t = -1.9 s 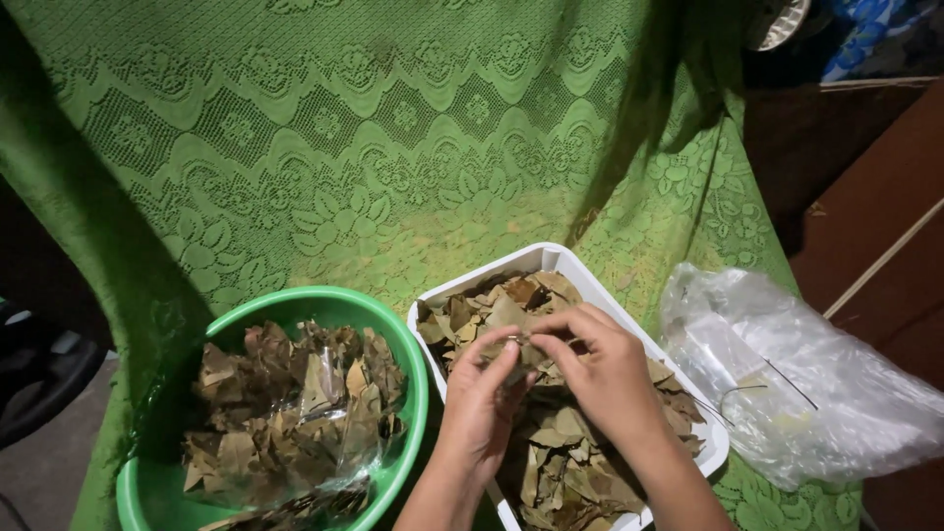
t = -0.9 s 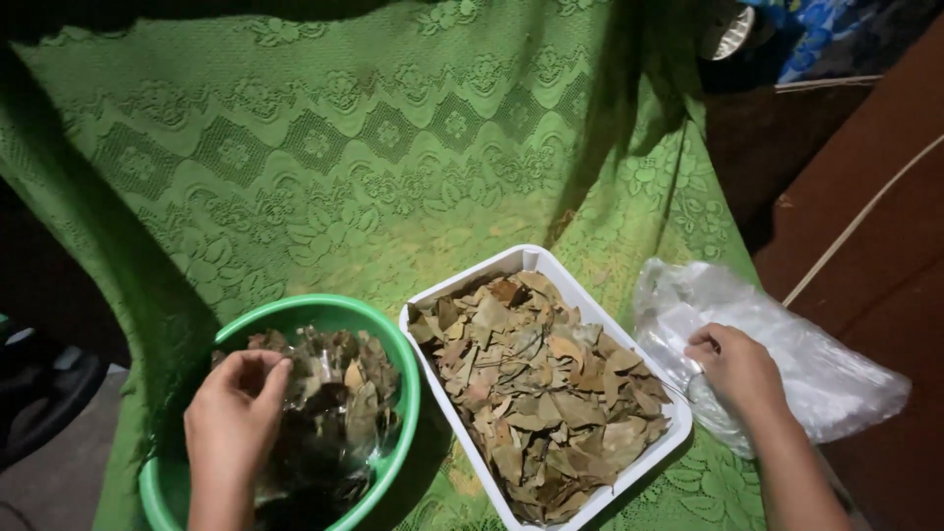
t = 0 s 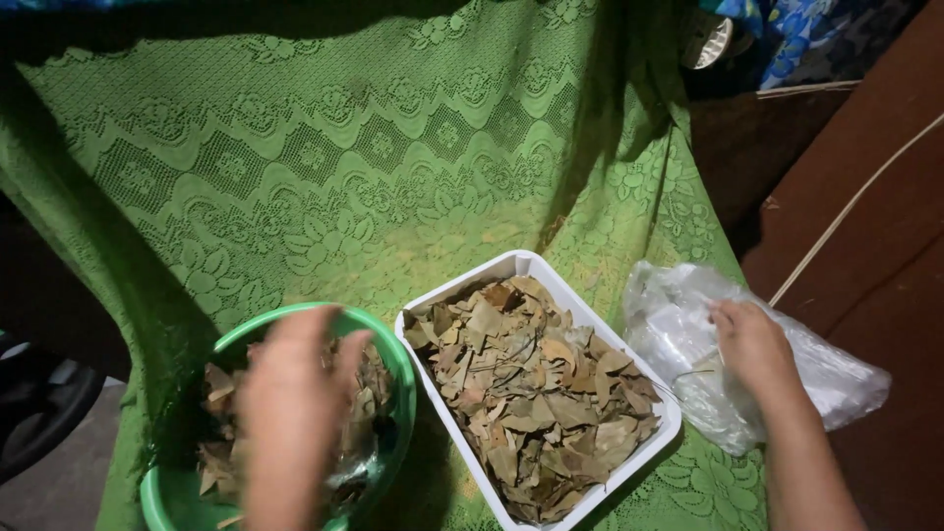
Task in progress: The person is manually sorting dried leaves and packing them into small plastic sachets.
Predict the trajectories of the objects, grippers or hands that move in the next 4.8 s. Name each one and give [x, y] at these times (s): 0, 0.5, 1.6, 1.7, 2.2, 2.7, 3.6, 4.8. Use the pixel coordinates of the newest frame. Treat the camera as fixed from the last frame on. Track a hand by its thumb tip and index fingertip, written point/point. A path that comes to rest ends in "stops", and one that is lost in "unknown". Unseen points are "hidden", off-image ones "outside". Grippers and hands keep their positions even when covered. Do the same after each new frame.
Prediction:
small clear plastic sachet: hidden [538, 342] [511, 355] [509, 341] [501, 332] [474, 336] [483, 353] [493, 350]
left hand: [372, 339]/[346, 316] [533, 334]/[535, 318] [506, 355]/[508, 340] [496, 348]/[498, 329] [504, 344]/[482, 293] [460, 350]/[456, 328] [464, 363]/[465, 333] [471, 357]/[474, 343]
right hand: [717, 317]/[710, 309] [546, 324]/[533, 318] [520, 339]/[523, 338] [528, 331]/[523, 344] [517, 333]/[504, 352] [528, 346]/[513, 339] [537, 340]/[528, 329] [520, 362]/[516, 354]

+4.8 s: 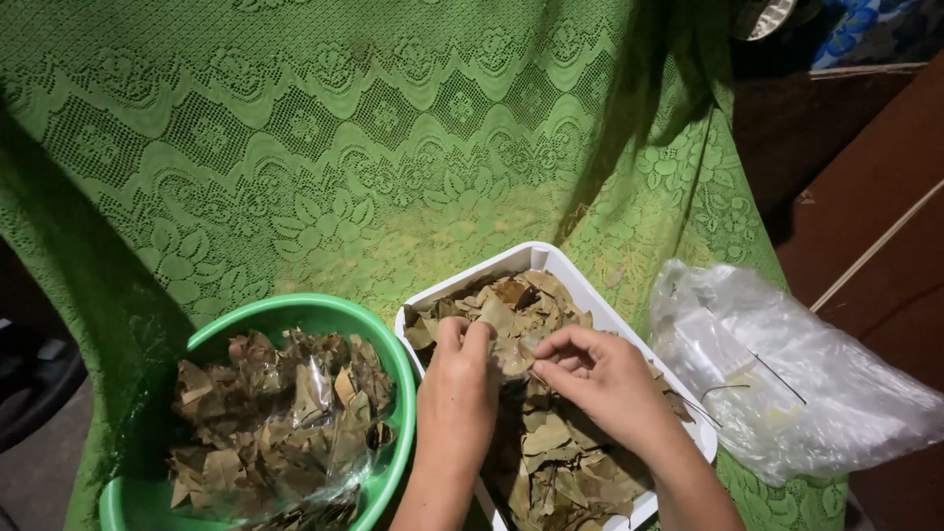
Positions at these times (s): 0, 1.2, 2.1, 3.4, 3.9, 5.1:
small clear plastic sachet: [506, 357] [496, 361] [499, 353] [501, 350] [483, 341] [498, 359]
tan dried leaf: hidden hidden [543, 347] [506, 341] [487, 330] hidden
left hand: [480, 363]/[484, 348] [536, 376]/[515, 348] [490, 368]/[484, 338] [539, 366]/[505, 340] [514, 359]/[481, 324] [488, 368]/[481, 338]
right hand: [538, 375]/[533, 366] [558, 337]/[560, 314] [570, 347]/[564, 333] [572, 330]/[560, 330] [538, 425]/[505, 388] [577, 347]/[572, 335]

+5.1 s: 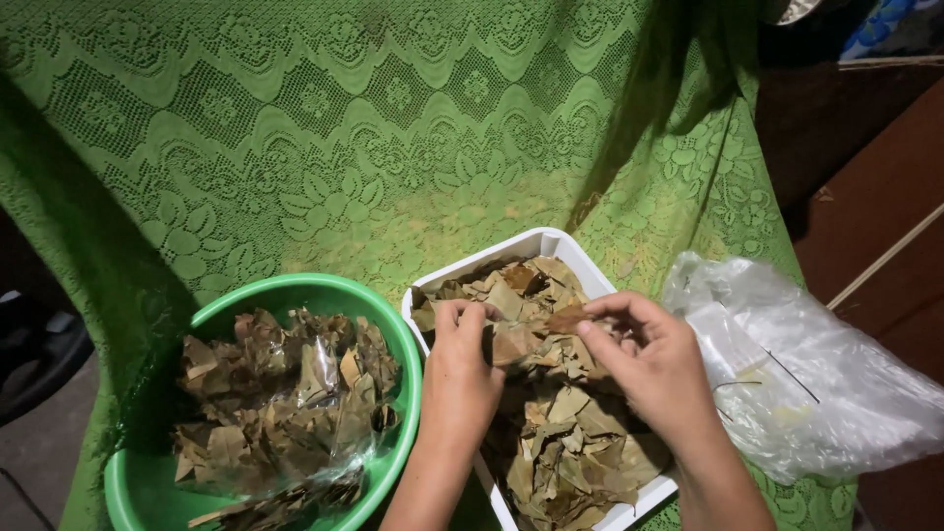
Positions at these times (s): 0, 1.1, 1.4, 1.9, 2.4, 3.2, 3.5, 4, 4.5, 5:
small clear plastic sachet: [507, 345] [524, 355] [526, 349] [527, 349] [523, 348] [560, 351] [557, 355] [545, 351] [545, 351] [535, 341]
reddish-brown dried leaf: [566, 319] [528, 354] [529, 349] [527, 349] hidden hidden hidden hidden hidden hidden
left hand: [496, 355]/[491, 323] [529, 373]/[524, 343] [528, 372]/[527, 344] [530, 369]/[526, 341] [564, 368]/[527, 295] [546, 364]/[548, 321] [551, 372]/[554, 325] [541, 358]/[543, 335] [526, 333]/[546, 329] [536, 355]/[539, 317]
right hand: [590, 335]/[585, 323] [550, 345]/[551, 316] [559, 350]/[549, 325] [573, 325]/[566, 286] [577, 330]/[573, 312] [570, 349]/[561, 331] [566, 345]/[567, 334] [570, 348]/[554, 328] [561, 355]/[555, 335] [550, 356]/[550, 337]

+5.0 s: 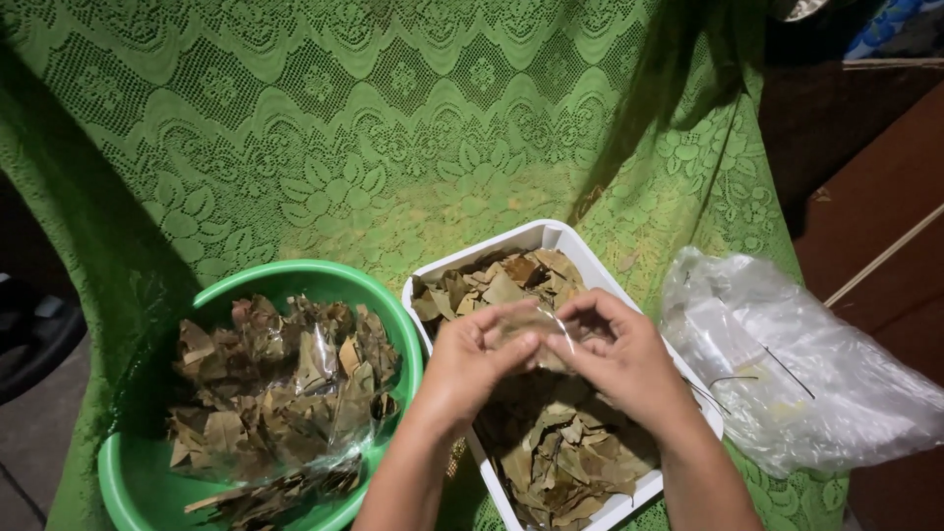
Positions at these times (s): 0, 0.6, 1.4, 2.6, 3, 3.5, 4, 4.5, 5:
small clear plastic sachet: [537, 333] [504, 309] [524, 319] [461, 283] [496, 295] [500, 301] [499, 294] [541, 353] [508, 297]
long olive dried leaf: hidden hidden hidden hidden hidden [578, 318] [596, 326] [623, 304] [616, 350]
left hand: [538, 347]/[541, 309] [495, 309]/[482, 279] [528, 322]/[516, 297] [464, 299]/[453, 275] [490, 305]/[477, 278] [503, 311]/[491, 281] [490, 304]/[481, 274] [537, 358]/[536, 326] [502, 311]/[492, 282]
right hand: [552, 348]/[552, 329] [556, 353]/[546, 344] [565, 337]/[565, 317] [581, 314]/[572, 295] [552, 363]/[548, 350] [590, 325]/[580, 315] [601, 315]/[602, 305] [624, 295]/[632, 279] [614, 300]/[632, 275]

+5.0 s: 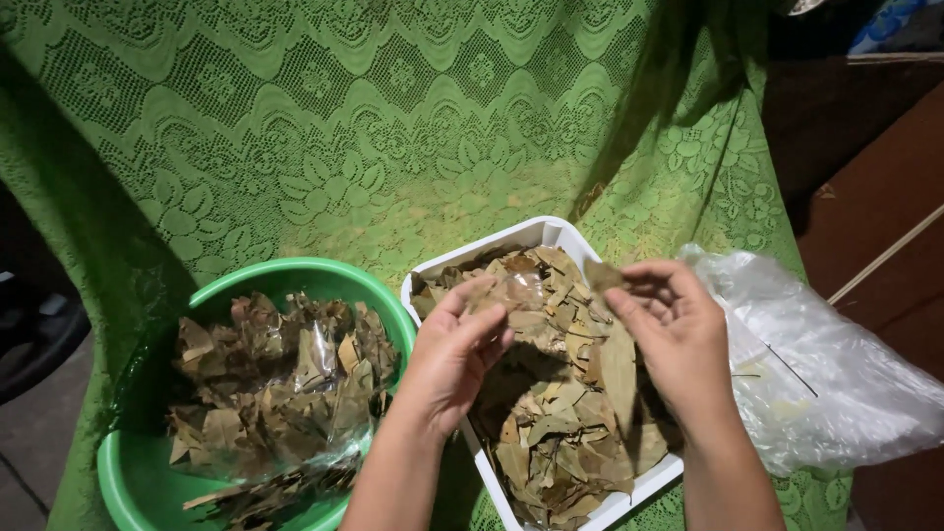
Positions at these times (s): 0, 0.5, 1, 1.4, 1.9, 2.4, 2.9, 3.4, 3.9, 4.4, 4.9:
small clear plastic sachet: [509, 294] [510, 304] [518, 308] [531, 324] [533, 325] [522, 327] [506, 316] [510, 312] [515, 314] [508, 314] [488, 300]
long olive dried leaf: [617, 347] [631, 362] [618, 370] [584, 354] [584, 352] [561, 351] [586, 311] [573, 307] [538, 317] hidden hidden
left hand: [502, 308]/[493, 278] [504, 313]/[492, 280] [515, 323]/[504, 289] [532, 336]/[528, 298] [528, 338]/[525, 294] [532, 327]/[524, 310] [519, 312]/[511, 300] [524, 303]/[517, 291] [522, 302]/[518, 292] [520, 312]/[510, 298] [493, 304]/[480, 281]
right hand: [615, 297]/[634, 271] [614, 306]/[612, 290] [595, 319]/[591, 305] [575, 320]/[593, 303] [576, 323]/[589, 305] [545, 344]/[560, 305] [614, 295]/[628, 261] [607, 296]/[622, 271] [569, 320]/[588, 313] [572, 328]/[559, 302] [516, 406]/[507, 387]

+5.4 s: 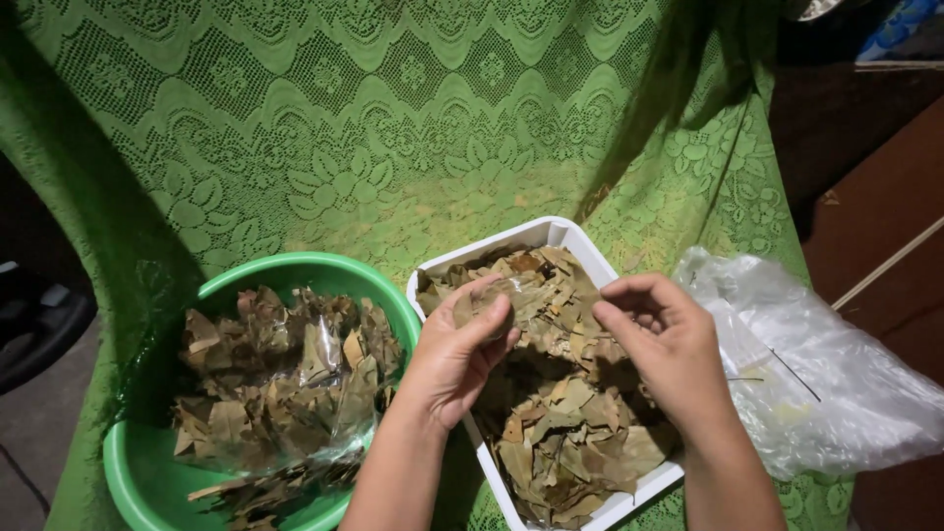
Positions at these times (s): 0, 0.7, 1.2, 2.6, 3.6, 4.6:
small clear plastic sachet: [490, 301] [523, 322] [528, 324] [524, 319] [534, 352] [528, 335]
dried leaf piece: [605, 313] [555, 315] [541, 321] hidden hidden hidden
left hand: [508, 298]/[499, 278] [540, 326]/[530, 302] [539, 318]/[533, 303] [536, 316]/[528, 296] [526, 319]/[540, 317] [534, 342]/[526, 319]
right hand: [601, 317]/[609, 297] [586, 338]/[580, 318] [580, 322]/[590, 285] [570, 324]/[561, 318] [563, 356]/[559, 330] [560, 339]/[554, 320]

